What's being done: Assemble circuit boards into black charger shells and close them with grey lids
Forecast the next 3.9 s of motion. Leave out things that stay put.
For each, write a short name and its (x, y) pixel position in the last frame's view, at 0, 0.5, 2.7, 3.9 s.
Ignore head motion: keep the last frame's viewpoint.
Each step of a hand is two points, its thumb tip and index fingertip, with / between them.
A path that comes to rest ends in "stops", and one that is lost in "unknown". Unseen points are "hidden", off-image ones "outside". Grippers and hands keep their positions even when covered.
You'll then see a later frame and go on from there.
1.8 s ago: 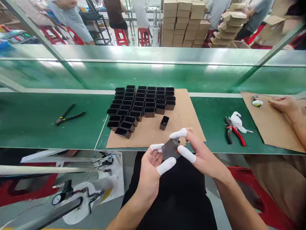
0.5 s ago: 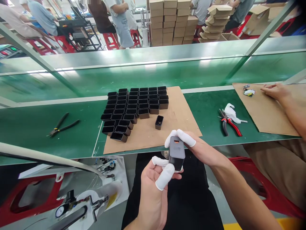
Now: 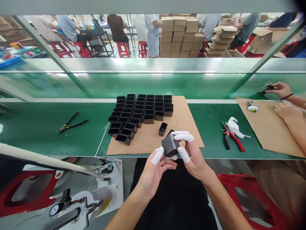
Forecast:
dark charger shell with USB port: (170, 144) (179, 139) (182, 139) (180, 138)
left hand: (163, 147)/(170, 151) (187, 146)/(182, 141) (179, 140)/(180, 137) (178, 138)/(181, 139)
right hand: (179, 148)/(174, 139) (188, 135)/(186, 130) (193, 145)/(185, 141) (185, 144)/(183, 139)

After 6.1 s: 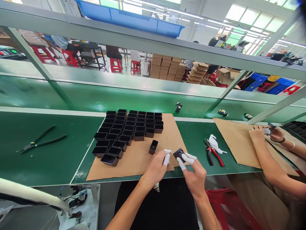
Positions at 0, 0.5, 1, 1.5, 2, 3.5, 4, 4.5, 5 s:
dark charger shell with USB port: (179, 155) (177, 154) (178, 156) (177, 157) (193, 157) (173, 154) (173, 158) (180, 155) (183, 154)
left hand: (168, 155)/(172, 156) (170, 155)/(171, 153) (168, 154)/(170, 155) (168, 155)/(170, 158) (171, 156)/(171, 158) (164, 150)/(164, 157) (164, 153)/(164, 160) (170, 150)/(169, 156) (171, 150)/(170, 156)
right hand: (183, 161)/(182, 156) (179, 159)/(177, 155) (180, 161)/(179, 156) (180, 158)/(183, 155) (195, 161)/(190, 154) (173, 159)/(173, 158) (171, 162)/(173, 156) (181, 157)/(178, 150) (180, 157)/(180, 154)

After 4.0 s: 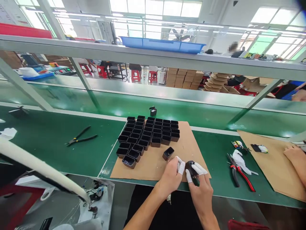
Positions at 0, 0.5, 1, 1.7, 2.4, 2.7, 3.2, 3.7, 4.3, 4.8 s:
dark charger shell with USB port: (191, 169) (199, 167) (202, 166) (241, 179) (237, 174) (235, 174) (186, 175) (171, 203) (191, 205) (187, 198)
circuit board with wired plug lid: hidden hidden hidden hidden hidden hidden (196, 177) (179, 195) (205, 194) (200, 193)
left hand: (182, 162)/(181, 169) (188, 159)/(187, 166) (190, 160)/(188, 166) (189, 164)/(188, 168) (191, 165)/(189, 168) (190, 164)/(188, 169) (190, 179)/(188, 171) (172, 196)/(174, 190) (197, 208)/(195, 193) (190, 202)/(190, 191)
right hand: (189, 172)/(191, 166) (200, 169)/(197, 161) (199, 168)/(200, 165) (244, 186)/(235, 173) (247, 180)/(237, 170) (246, 181)/(235, 170) (189, 185)/(199, 172) (178, 184)/(176, 185) (206, 185)/(203, 183) (198, 194)/(195, 192)

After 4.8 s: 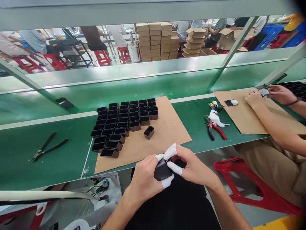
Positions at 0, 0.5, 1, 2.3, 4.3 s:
dark charger shell with USB port: (162, 171) (157, 173) (158, 176) (159, 158) (147, 177)
circuit board with wired plug lid: (171, 164) (166, 168) (169, 168) (166, 153) (156, 168)
red-handled long-nose pliers: (213, 127) (213, 127) (213, 127) (202, 134) hidden
left hand: (166, 173)/(164, 164) (160, 173)/(153, 173) (158, 177)/(153, 178) (166, 163)/(165, 149) (153, 179)/(151, 169)
right hand: (170, 165)/(166, 165) (170, 165)/(172, 171) (172, 167)/(176, 172) (206, 135)/(211, 143) unknown

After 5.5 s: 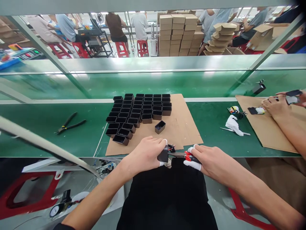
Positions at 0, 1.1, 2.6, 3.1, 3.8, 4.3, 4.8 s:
dark charger shell with USB port: (163, 155) (167, 130) stops
circuit board with wired plug lid: (171, 151) (190, 122) (179, 130) (185, 126) (170, 147) (177, 152) (170, 143)
red-handled long-nose pliers: (190, 157) (196, 141) (229, 134) (219, 135) (217, 138) stops
black open charger shell: (120, 140) (120, 140) (120, 140) (120, 140) (120, 140) (117, 143) (145, 154)
left hand: (159, 157)/(161, 155) (190, 148)/(187, 145) (174, 132)/(178, 134) (188, 127)/(187, 124) (161, 146)/(160, 143) (118, 144)/(107, 144) (148, 159)/(140, 148)
right hand: (189, 159)/(191, 159) (198, 136)/(193, 142) (225, 134)/(231, 140) (215, 133)/(224, 137) (165, 152)/(169, 138) (168, 162)/(173, 147) (161, 154)/(166, 139)

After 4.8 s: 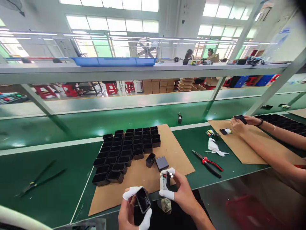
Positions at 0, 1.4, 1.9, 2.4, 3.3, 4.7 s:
circuit board with wired plug lid: (165, 181) (189, 218) (177, 219) (172, 220) (170, 214) (168, 204)
black open charger shell: (143, 200) (162, 213) hidden hidden (163, 210) hidden
left hand: (147, 205)/(137, 193) (167, 201)/(154, 200) unknown
right hand: (159, 195)/(162, 176) outside/(185, 196) (171, 229)/(175, 196) outside/(171, 200) outside/(166, 200) (163, 214)/(165, 193)

